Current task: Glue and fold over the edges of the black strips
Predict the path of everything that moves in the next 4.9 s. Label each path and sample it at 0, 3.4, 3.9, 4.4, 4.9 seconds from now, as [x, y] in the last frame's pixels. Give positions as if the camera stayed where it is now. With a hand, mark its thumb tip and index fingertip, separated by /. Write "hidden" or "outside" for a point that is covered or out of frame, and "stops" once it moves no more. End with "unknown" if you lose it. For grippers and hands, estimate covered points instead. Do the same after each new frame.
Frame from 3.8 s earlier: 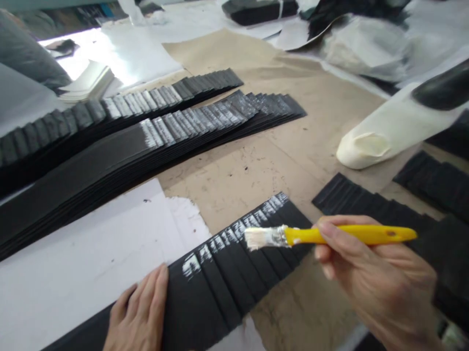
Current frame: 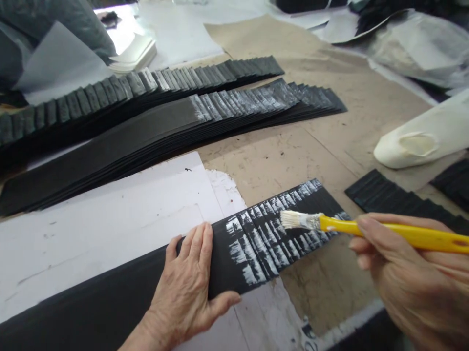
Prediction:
yellow-handled glue brush: hidden [365, 212] [459, 211] outside [316, 259]

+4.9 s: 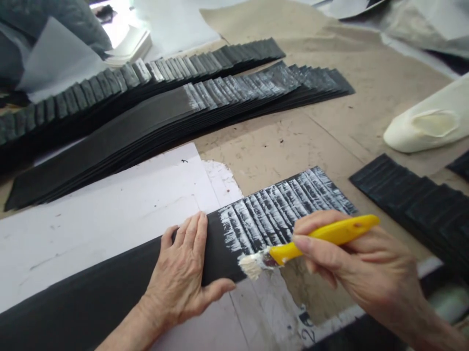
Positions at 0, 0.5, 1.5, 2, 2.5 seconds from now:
yellow-handled glue brush: [309, 244] [305, 233] [306, 218] [370, 245] [402, 246]
right hand: [297, 234]/[302, 245] [296, 216]/[303, 227] [310, 205]/[311, 213] [353, 233]/[354, 240] [380, 232]/[379, 240]

